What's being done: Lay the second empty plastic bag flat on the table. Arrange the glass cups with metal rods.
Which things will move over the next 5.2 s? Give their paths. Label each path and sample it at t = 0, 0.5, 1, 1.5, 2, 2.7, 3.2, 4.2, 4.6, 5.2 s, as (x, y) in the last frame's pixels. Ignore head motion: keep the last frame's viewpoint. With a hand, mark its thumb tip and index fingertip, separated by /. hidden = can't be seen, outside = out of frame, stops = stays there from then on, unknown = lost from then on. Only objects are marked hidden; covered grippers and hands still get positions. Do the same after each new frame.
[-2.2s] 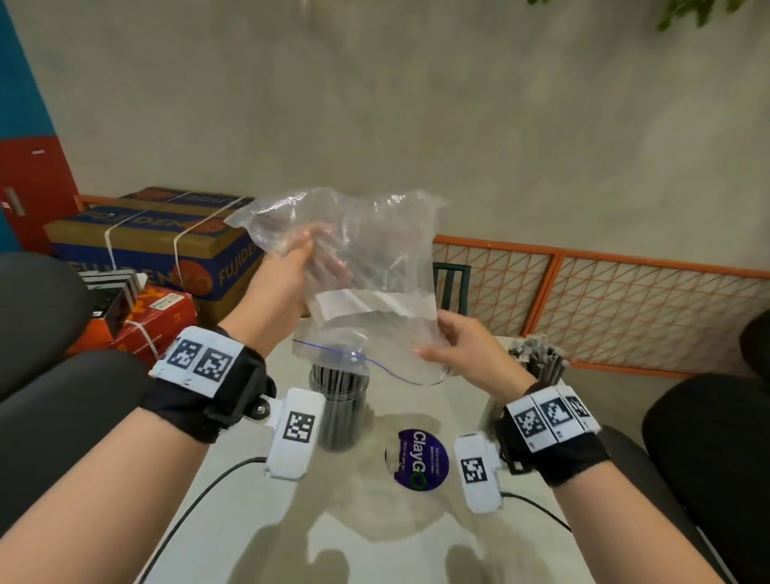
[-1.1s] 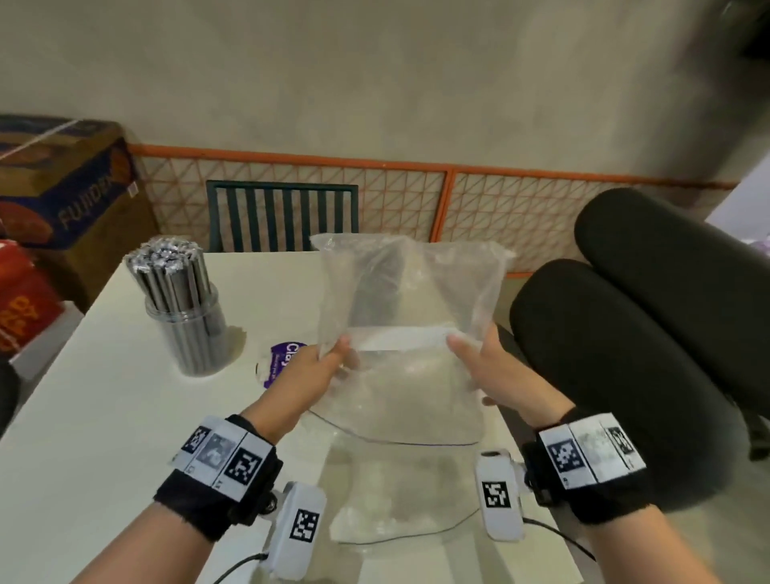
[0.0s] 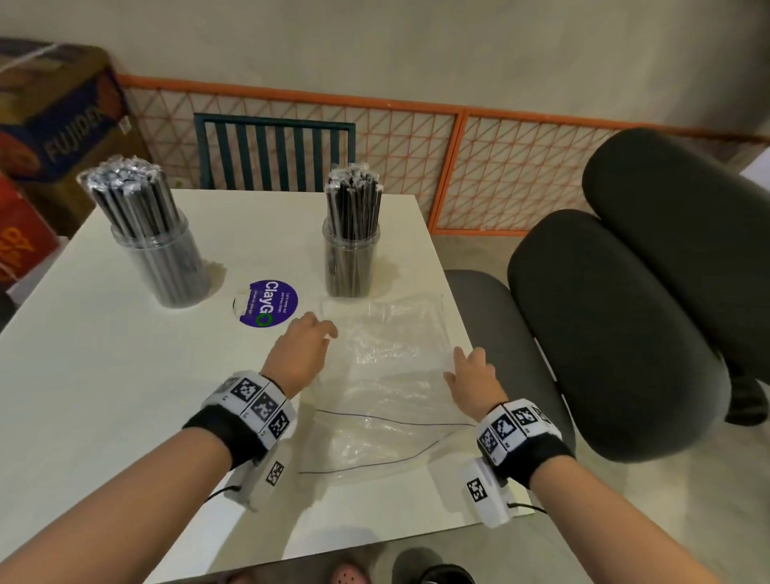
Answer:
clear zip plastic bag: (385, 361) (370, 401) (369, 403) (384, 406) (389, 407) (381, 403) stops
left hand: (325, 335)/(334, 330) (331, 462)/(361, 371) (333, 405)/(330, 387) (293, 448)/(303, 454) (328, 417)/(326, 390) (343, 286)/(336, 276) (317, 222)/(315, 188) (357, 212)/(362, 193) (349, 230)/(358, 199) (354, 230)/(355, 207)
right hand: (447, 370)/(457, 347) (414, 462)/(389, 369) (366, 381)/(350, 348) (350, 418)/(334, 361) (367, 391)/(363, 345) (372, 300)/(381, 275) (319, 221)/(378, 194) (346, 224)/(356, 198) (345, 250)/(349, 210) (349, 244)/(357, 207)

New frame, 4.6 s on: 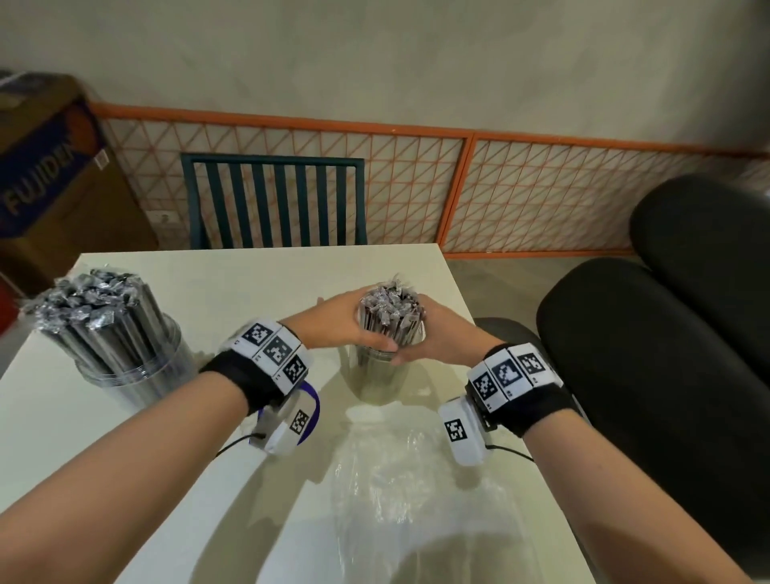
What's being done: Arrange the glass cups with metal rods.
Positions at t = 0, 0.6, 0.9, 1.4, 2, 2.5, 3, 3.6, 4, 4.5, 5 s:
clear cup of silver metal rods: (120, 347) (120, 347) (120, 347) (120, 347) (120, 347) (120, 347) (120, 347) (136, 353) (142, 354) (131, 359) (133, 358)
left hand: (397, 346)/(401, 295) (405, 350)/(396, 302) (388, 344)/(387, 284) (402, 345)/(402, 299) (405, 345)/(388, 307) (389, 345)/(367, 291) (186, 468)/(172, 451) (113, 326)/(74, 269) (80, 356)/(81, 285) (65, 354)/(79, 283) (112, 329)/(76, 274)
right hand: (389, 365)/(386, 303) (392, 355)/(396, 299) (389, 357)/(406, 289) (381, 345)/(404, 286) (381, 354)/(397, 292) (414, 363)/(437, 310) (251, 423)/(254, 384) (107, 342)/(147, 269) (133, 374)/(187, 287) (134, 388)/(163, 296) (91, 364)/(124, 278)

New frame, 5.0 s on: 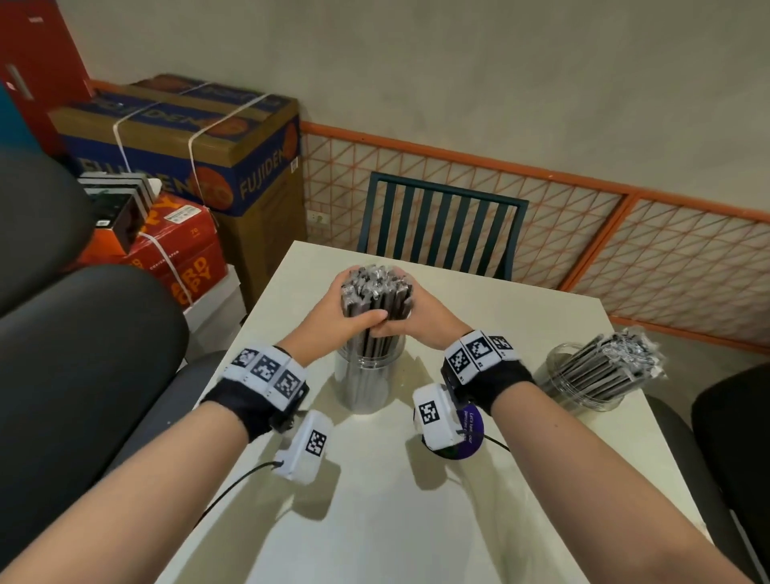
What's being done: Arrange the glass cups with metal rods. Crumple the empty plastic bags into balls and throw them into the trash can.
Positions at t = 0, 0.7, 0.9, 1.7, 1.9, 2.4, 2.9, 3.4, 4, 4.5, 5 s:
left hand: (385, 314)/(358, 264) (391, 325)/(357, 272) (382, 330)/(365, 272) (380, 339)/(362, 276) (371, 341)/(352, 277) (374, 339)/(364, 290) (367, 347)/(355, 300) (340, 364)/(326, 359) (517, 562)/(489, 546) outside outside
right hand: (365, 338)/(382, 274) (375, 346)/(374, 286) (380, 344)/(383, 284) (383, 352)/(390, 290) (380, 355)/(389, 293) (376, 348)/(385, 302) (381, 367)/(401, 311) (410, 384)/(432, 342) outside outside outside

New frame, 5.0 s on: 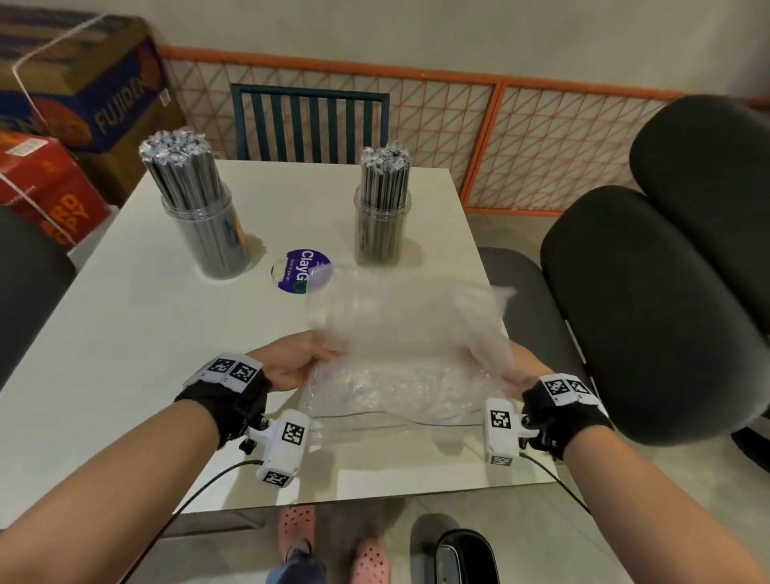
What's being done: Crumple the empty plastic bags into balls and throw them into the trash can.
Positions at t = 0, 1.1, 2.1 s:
clear zip plastic bag: (407, 347) (383, 287) (419, 275)
clear zip plastic bag: (407, 359) (383, 294) (415, 286)
left hand: (339, 357)/(354, 341) (386, 298)/(365, 278) (412, 270)/(425, 265)
right hand: (469, 352)/(462, 341) (417, 301)/(405, 265) (424, 236)/(388, 258)

